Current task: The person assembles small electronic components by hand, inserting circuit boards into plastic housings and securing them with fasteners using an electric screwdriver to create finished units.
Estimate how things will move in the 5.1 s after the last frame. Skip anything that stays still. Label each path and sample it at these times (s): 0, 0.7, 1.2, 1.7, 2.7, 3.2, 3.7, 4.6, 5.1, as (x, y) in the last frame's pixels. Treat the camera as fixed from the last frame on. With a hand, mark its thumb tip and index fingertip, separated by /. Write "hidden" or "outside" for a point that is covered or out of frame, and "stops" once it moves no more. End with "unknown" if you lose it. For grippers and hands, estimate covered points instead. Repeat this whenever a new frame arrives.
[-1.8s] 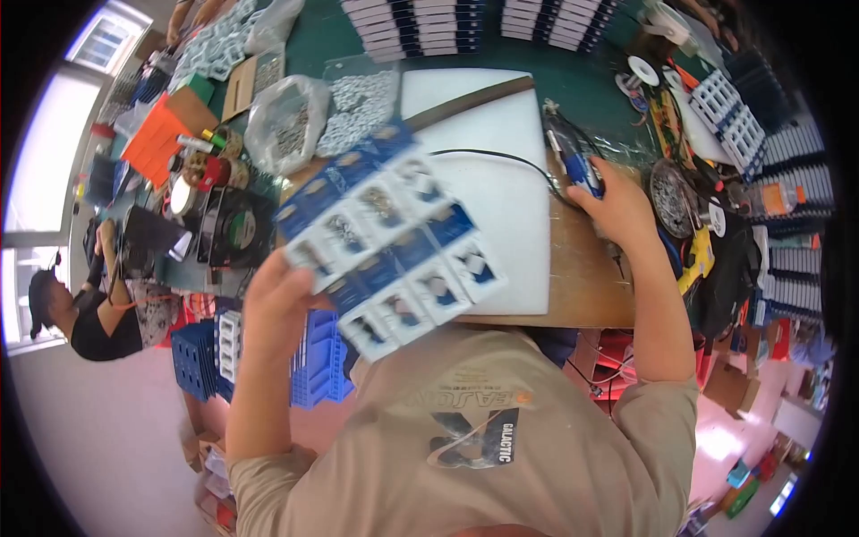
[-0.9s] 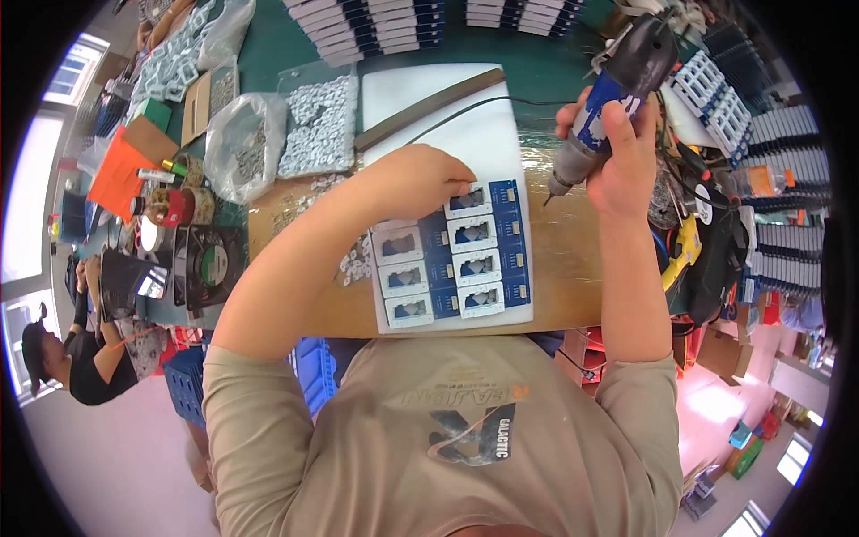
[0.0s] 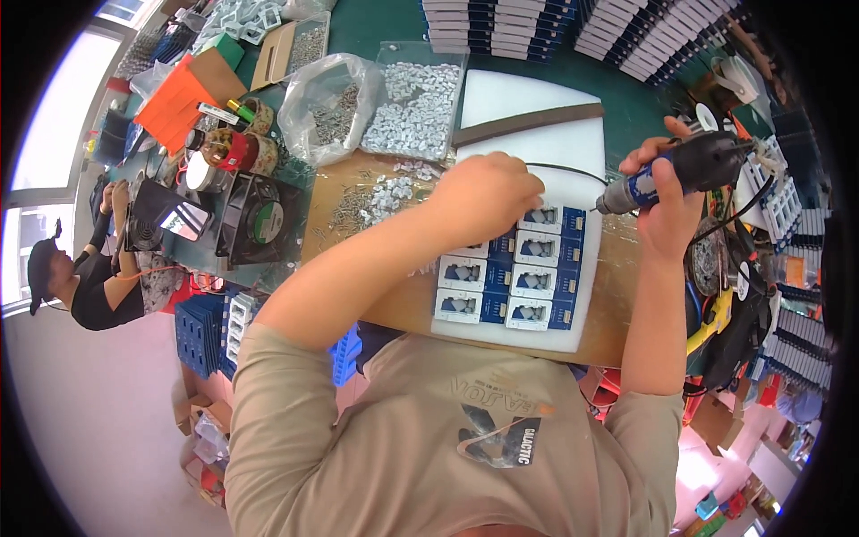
blue and black electric screwdriver: (671, 173) (662, 166) (656, 161) (658, 168) (666, 187) (671, 192) (672, 195) (682, 189) (669, 167)
left hand: (526, 195)/(528, 192) (439, 132)/(439, 127) (443, 135)/(424, 140) (453, 172)/(428, 178) (391, 277)/(389, 269) (395, 278)/(400, 267) (410, 281)/(407, 272) (520, 221)/(521, 211) (539, 213)/(536, 207)
right hand: (654, 160)/(661, 122) (633, 158)/(642, 126) (628, 150)/(637, 121) (635, 151)/(645, 123) (651, 177)/(657, 134) (655, 180)/(663, 140) (667, 184)/(671, 142) (683, 210)/(650, 128) (650, 194)/(615, 111)

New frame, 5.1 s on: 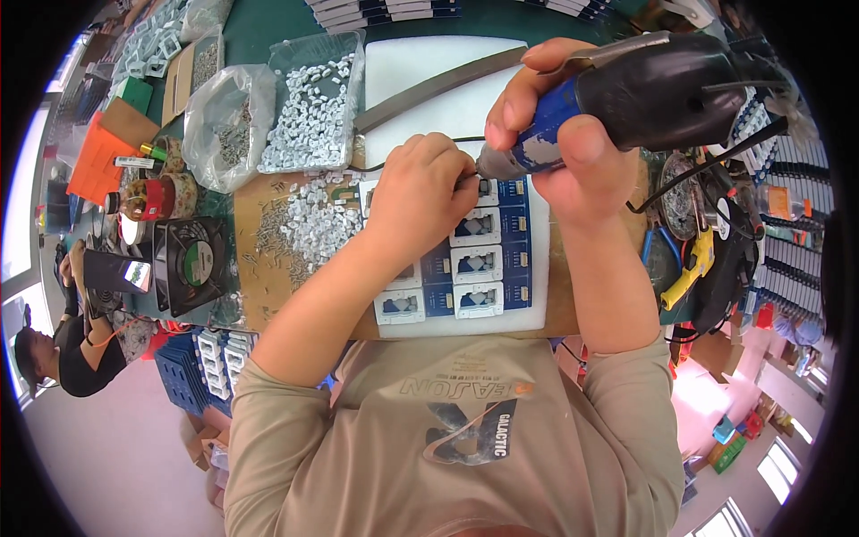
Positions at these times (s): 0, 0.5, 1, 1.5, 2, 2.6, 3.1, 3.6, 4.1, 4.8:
blue and black electric screwdriver: (611, 107) (597, 102) (585, 95) (561, 80) (636, 160) (637, 188) (637, 203) (638, 198) (645, 197) (660, 183)
left hand: (470, 184)/(465, 178) (471, 184)/(465, 174) (474, 182)/(467, 174) (472, 180)/(463, 177) (455, 183)/(450, 169) (346, 275)/(346, 266) (353, 283)/(351, 275) (339, 272)/(336, 264) (340, 276)/(340, 267) (488, 205)/(486, 198)
right hand: (586, 150)/(525, 49) (539, 138)/(507, 47) (513, 130)/(492, 49) (485, 118)/(482, 68) (656, 220)/(581, 69) unknown

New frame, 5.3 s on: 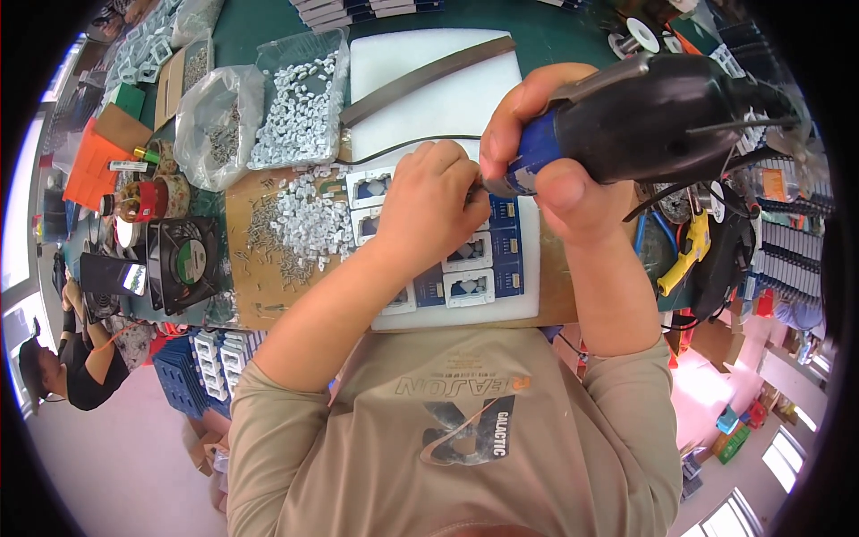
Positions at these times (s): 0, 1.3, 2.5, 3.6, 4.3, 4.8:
blue and black electric screwdriver: (611, 132) (631, 165) (642, 176) stops
left hand: (479, 195)/(473, 185) (348, 272)/(342, 259) (343, 281)/(339, 268) (317, 278)/(315, 269) (319, 283)/(318, 275) (335, 289)/(330, 280)
right hand: (539, 196)/(511, 83) (639, 178)/(599, 99) (674, 193)/(625, 114) (678, 196)/(631, 116) stops

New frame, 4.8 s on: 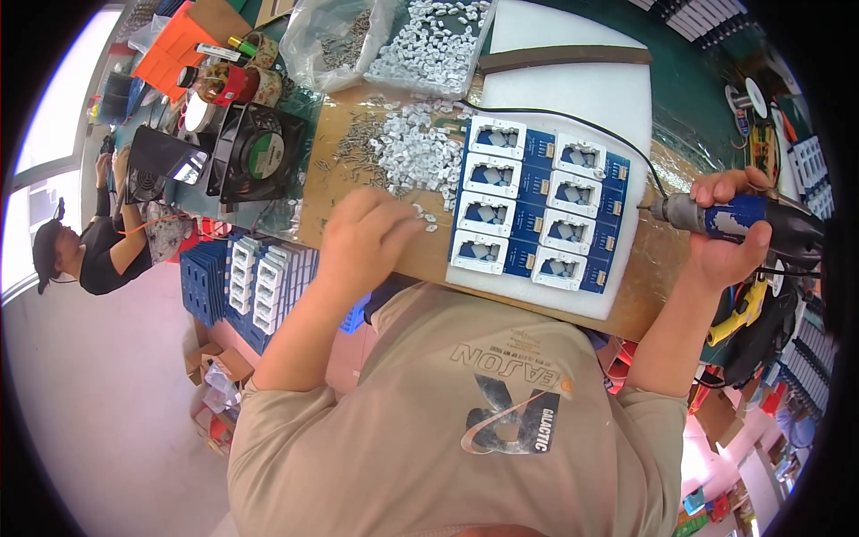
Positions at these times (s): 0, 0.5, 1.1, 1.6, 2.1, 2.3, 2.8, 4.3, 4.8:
blue and black electric screwdriver: (738, 220) (737, 221) (738, 223) (739, 224) (739, 221) (744, 226) (754, 215) (693, 124) (744, 222)
left hand: (415, 229)/(415, 218) (382, 215)/(378, 208) (390, 215)/(390, 208) (407, 223)/(403, 217) (405, 221)/(402, 214) (410, 222)/(406, 216) (522, 185)/(523, 175) (558, 176)/(553, 163) (516, 162)/(519, 146)
right hand: (765, 244)/(745, 165) (766, 244)/(745, 169) (763, 244)/(744, 163) (766, 246)/(745, 164) (759, 241)/(738, 162) (756, 241)/(739, 161) (739, 243)/(722, 123) (611, 159)/(608, 71) (777, 287)/(759, 137)

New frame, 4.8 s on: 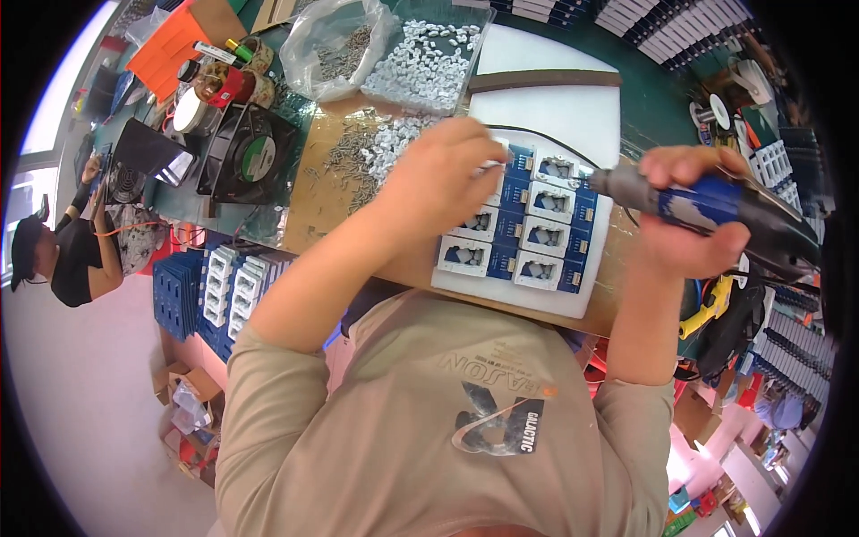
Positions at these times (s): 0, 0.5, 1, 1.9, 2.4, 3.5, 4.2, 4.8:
blue and black electric screwdriver: (705, 211) (701, 222) (701, 226) (701, 232) (701, 226) (702, 192) (681, 166) (710, 226)
left hand: (498, 173)/(501, 159) (388, 219)/(384, 215) (403, 208)/(401, 205) (398, 230)/(396, 221) (402, 226)/(400, 220) (545, 197)/(543, 191) unknown
right hand: (739, 259)/(715, 140) (708, 238)/(699, 169) (703, 248)/(696, 171) (707, 263)/(701, 181) (692, 251)/(689, 170) (666, 241)/(644, 120) (640, 200)/(611, 117) (728, 285)/(712, 167)

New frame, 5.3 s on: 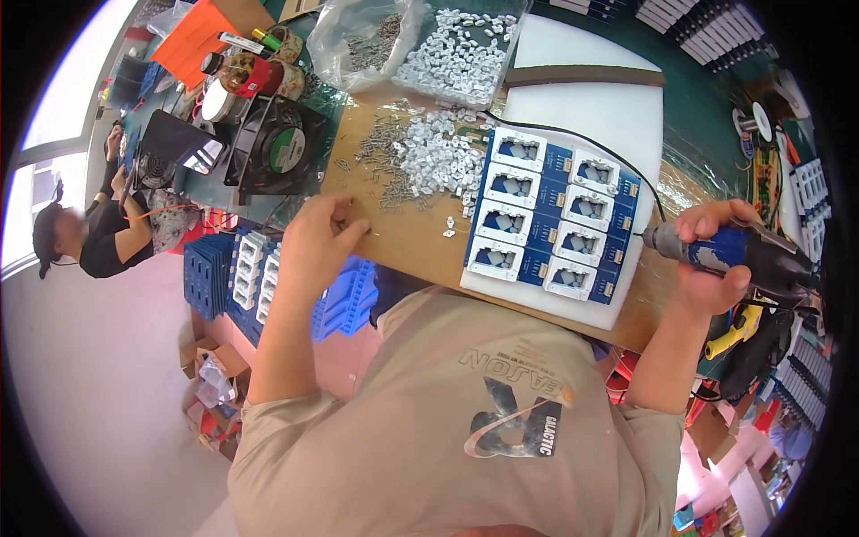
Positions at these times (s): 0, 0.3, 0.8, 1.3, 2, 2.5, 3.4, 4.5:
blue and black electric screwdriver: (733, 252) (734, 253) (731, 253) (727, 256) (733, 260) (757, 287) (709, 264) (696, 233)
left hand: (360, 225)/(350, 207) (399, 208)/(391, 190) (400, 203)/(403, 191) (429, 238)/(430, 229) (436, 242)/(435, 234) (523, 226)/(528, 214) (563, 227)/(561, 214) (565, 225)/(562, 214)
right hand: (741, 301)/(733, 195) (738, 303)/(730, 197) (737, 302)/(731, 197) (742, 304)/(732, 200) (738, 306)/(729, 202) (751, 381)/(756, 231) (643, 337)/(638, 187) (615, 276)/(618, 145)

